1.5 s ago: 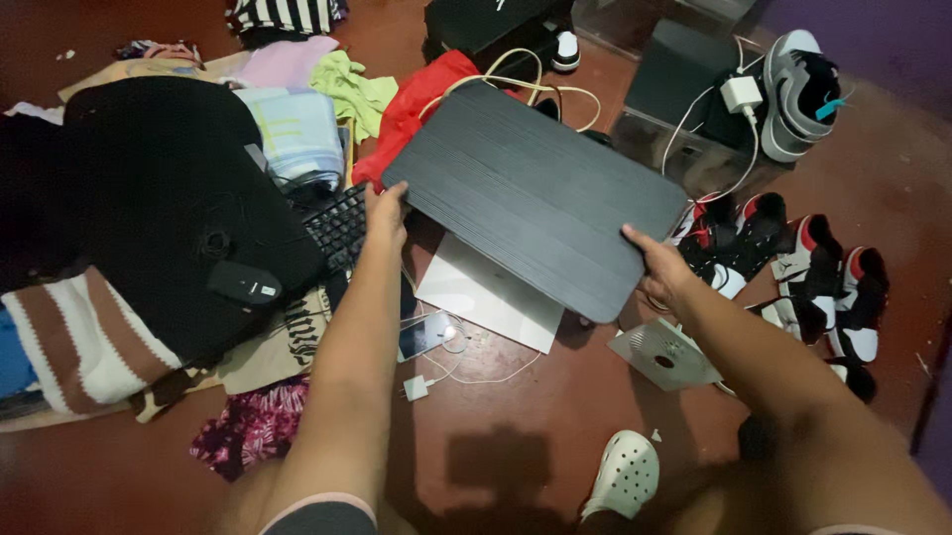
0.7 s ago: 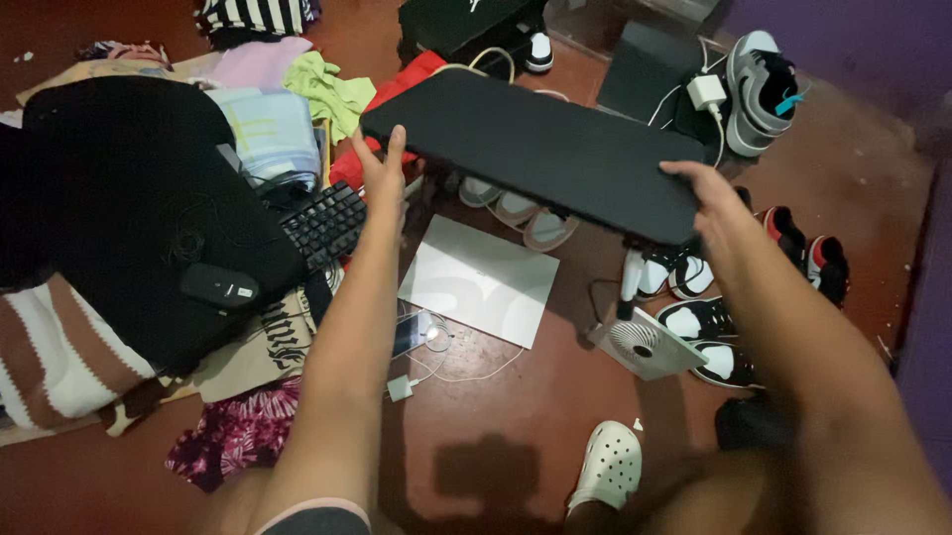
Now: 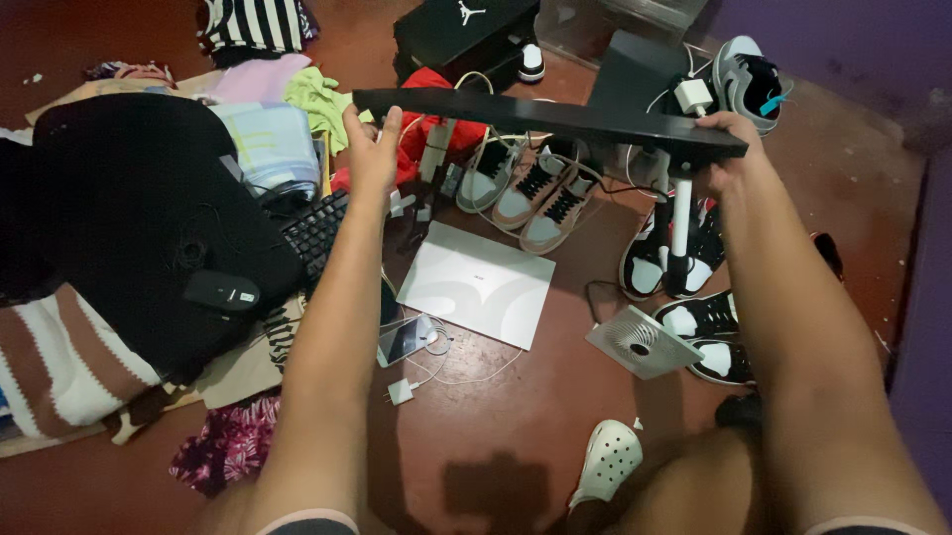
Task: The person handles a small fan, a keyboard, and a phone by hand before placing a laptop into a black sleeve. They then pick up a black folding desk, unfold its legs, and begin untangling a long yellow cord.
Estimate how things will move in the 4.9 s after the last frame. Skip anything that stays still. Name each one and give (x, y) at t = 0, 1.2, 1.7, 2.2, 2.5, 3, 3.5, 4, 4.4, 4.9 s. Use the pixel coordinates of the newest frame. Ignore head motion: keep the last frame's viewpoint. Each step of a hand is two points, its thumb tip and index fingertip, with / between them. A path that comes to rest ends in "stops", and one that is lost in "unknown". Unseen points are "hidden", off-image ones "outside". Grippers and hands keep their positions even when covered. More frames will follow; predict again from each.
black folding desk: (547, 126) (588, 62) (555, 113) (554, 117) (525, 129) (514, 130) (539, 105) (527, 132) (497, 130) (503, 137)
black laptop charger with cable: (451, 181) (451, 181) (451, 181) (451, 181) (451, 181) (438, 215) (431, 216) (454, 218) (514, 231) (542, 243)
left hand: (395, 111)/(369, 101) (359, 56)/(318, 31) (325, 78)/(368, 111) (330, 109)/(353, 113) (314, 111)/(342, 116) (299, 112)/(326, 114) (304, 114)/(329, 108) (352, 130)/(376, 126) (338, 141)/(359, 132) (345, 152)/(363, 145)
right hand: (704, 115)/(693, 124) (804, 52)/(788, 57) (734, 80)/(707, 90) (718, 84)/(704, 90) (649, 145)/(646, 142) (582, 187)/(581, 183) (617, 146)/(614, 145) (659, 166)/(659, 169) (888, 67)/(878, 90) outside

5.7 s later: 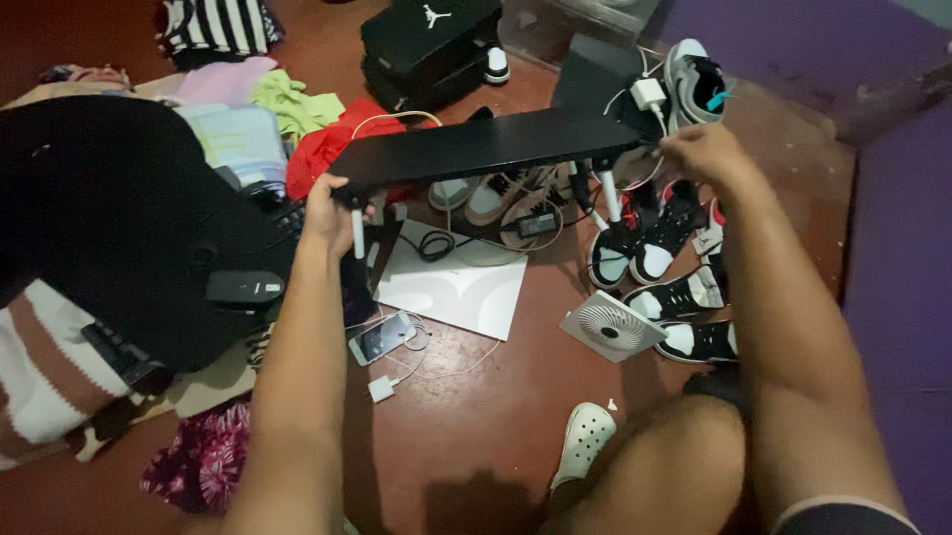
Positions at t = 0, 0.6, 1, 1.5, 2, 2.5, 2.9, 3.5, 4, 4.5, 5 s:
black folding desk: (483, 149) (474, 151) (463, 158) (463, 156) (466, 151) (459, 142) (472, 138) (470, 147) (483, 142) (478, 142) (475, 143)
long yellow cord: (513, 223) (513, 223) (513, 223) (584, 168) (568, 198) (563, 198) (585, 168) (483, 192) (561, 201) (534, 209) (534, 209)
black laptop charger with cable: (535, 224) (447, 243) (447, 243) (447, 243) (548, 225) (549, 226) (541, 230) (540, 249) (555, 230) (517, 229) (558, 220)
left hand: (338, 176)/(360, 168) (336, 195)/(340, 186) (554, 227)/(561, 174) (562, 193)/(548, 169) (493, 179)/(491, 186) (465, 157)/(468, 168) (451, 149)/(459, 157) (569, 188)/(570, 153) (489, 123)/(488, 124) (570, 206)/(580, 164) (486, 158)/(486, 159)
right hand: (674, 145)/(672, 155) (578, 185)/(581, 174) (570, 182)/(569, 176) (572, 180)/(579, 173) (564, 178)/(595, 136) (555, 230)/(559, 187) (576, 191)/(570, 182) (578, 193)/(578, 184) (573, 192)/(580, 172) (578, 193)/(576, 178) (563, 202)/(580, 167)

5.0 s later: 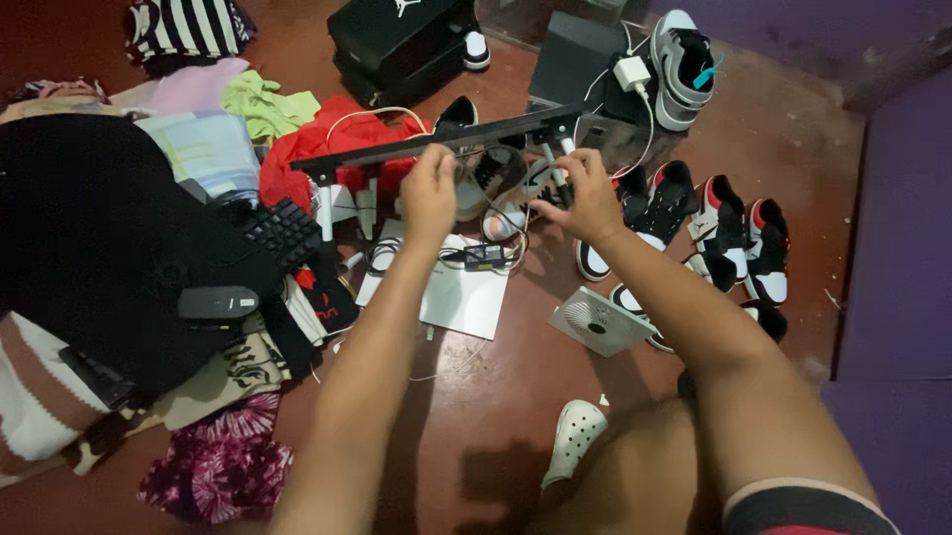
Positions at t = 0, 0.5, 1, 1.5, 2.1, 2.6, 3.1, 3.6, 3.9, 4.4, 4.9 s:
black folding desk: (443, 141) (449, 141) (447, 153) (473, 95) (485, 9) (407, 28) (417, 87) (424, 110) (450, 108) (451, 125) (458, 125)
black laptop charger with cable: (485, 257) (472, 261) (410, 304) (410, 304) (410, 304) (410, 304) (410, 304) (296, 339) (367, 318) (396, 304) (383, 316)
left hand: (453, 159)/(454, 159) (451, 262)/(446, 244) (308, 176)/(341, 186) (299, 157)/(329, 155) (234, 89)/(273, 86) (167, 138)/(183, 128) (155, 178)/(170, 169) (190, 171)/(196, 162) (223, 124)/(246, 127) (254, 120)/(261, 119) (258, 142)/(280, 138)
right hand: (541, 199)/(557, 162) (564, 159)/(578, 144) (566, 169)/(570, 173) (619, 135)/(622, 144) (698, 85)/(691, 89) (635, 123)/(681, 109) (311, 182)/(319, 172) (376, 184)/(375, 189) (432, 230)/(423, 235) (467, 311)/(459, 325) (429, 260)/(440, 248)

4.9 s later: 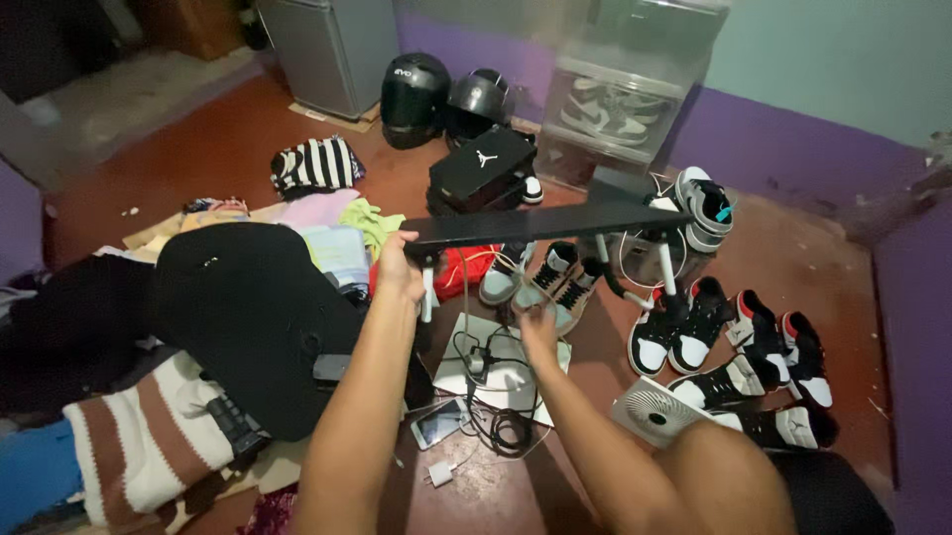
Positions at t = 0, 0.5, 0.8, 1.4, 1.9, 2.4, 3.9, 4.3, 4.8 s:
black folding desk: (544, 229) (544, 220) (566, 223) (578, 183) (635, 137) (660, 130) (639, 156) (607, 151) (558, 146)
long yellow cord: (491, 275) (491, 275) (491, 275) (491, 275) (489, 260) (500, 281) (548, 301) (531, 309) (527, 290)
left hand: (412, 233)/(424, 231) (413, 224)/(433, 225) (443, 226)/(460, 222) (441, 199)/(465, 199) (461, 262)/(453, 245) (487, 308)/(484, 299) (502, 202)/(496, 197) (471, 203)/(483, 210) (438, 206)/(448, 222)
right hand: (510, 328)/(516, 321) (549, 237)/(561, 230) (514, 220)/(497, 223) (563, 206)/(548, 192) (678, 175)/(639, 153) (737, 166)/(698, 142) (585, 244)/(576, 219) (553, 241)/(541, 226) (514, 316)/(515, 328)

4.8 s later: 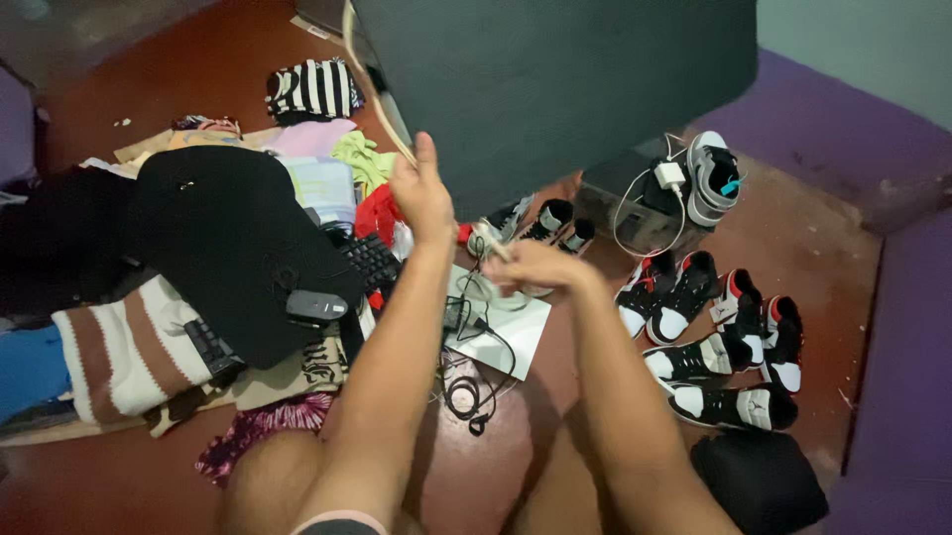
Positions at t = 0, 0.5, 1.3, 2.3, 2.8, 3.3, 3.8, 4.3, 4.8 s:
black folding desk: (558, 74) (481, 98) (539, 94) (518, 106) (480, 117) (453, 114) (473, 110) (482, 126) (478, 144)
long yellow cord: (488, 241) (485, 190) (356, 173) (359, 198) (366, 199) (368, 218) (374, 225) (384, 229) (396, 233)
left hand: (418, 136)/(430, 155) (360, 134)/(371, 152) (393, 184)/(395, 176) (397, 188)/(384, 179) (370, 170)/(358, 171) (344, 172)/(334, 179) (360, 175)/(348, 180) stops
right hand: (496, 262)/(498, 274) (554, 204)/(550, 216) (320, 130)/(352, 111) (456, 202)/(447, 191) (461, 302)/(464, 289) (505, 215)/(504, 223) (519, 159)/(516, 184) (539, 207)/(530, 226) (509, 272)/(510, 279)

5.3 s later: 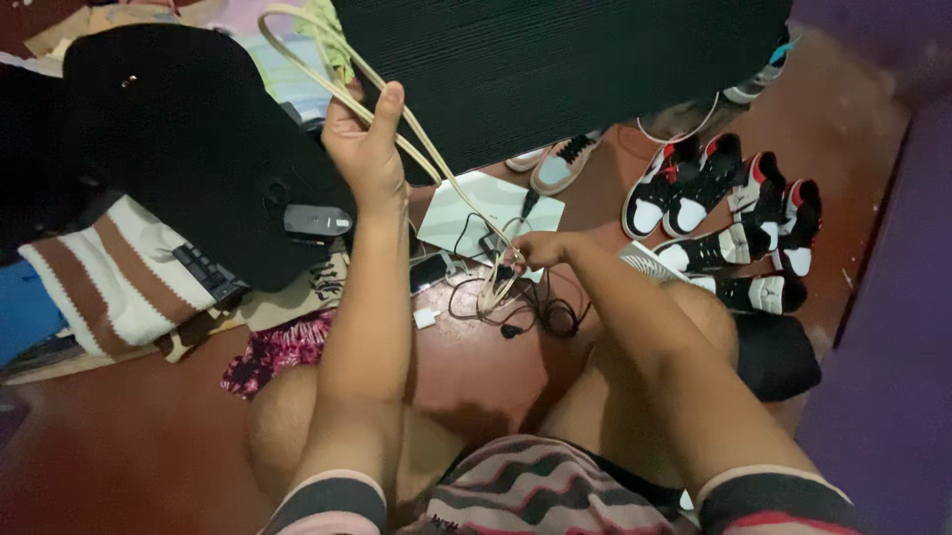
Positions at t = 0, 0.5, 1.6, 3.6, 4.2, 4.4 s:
black folding desk: (558, 59) (587, 85) (559, 157) (562, 148) stops
long yellow cord: (431, 166) (448, 183) (453, 217) (501, 213) (455, 221) (457, 219)
black laptop charger with cable: (498, 253) (514, 267) (495, 236) (502, 254) stops
left hand: (394, 87)/(373, 77) (421, 98)/(403, 100) (416, 136)/(411, 128) (455, 180)/(452, 180) (457, 189)/(452, 191) (459, 185)/(454, 188)
right hand: (521, 268)/(507, 264) (515, 279)/(514, 263) (531, 231)/(534, 220) (600, 76)/(570, 73) (514, 299)/(517, 283) (518, 298)/(517, 285)

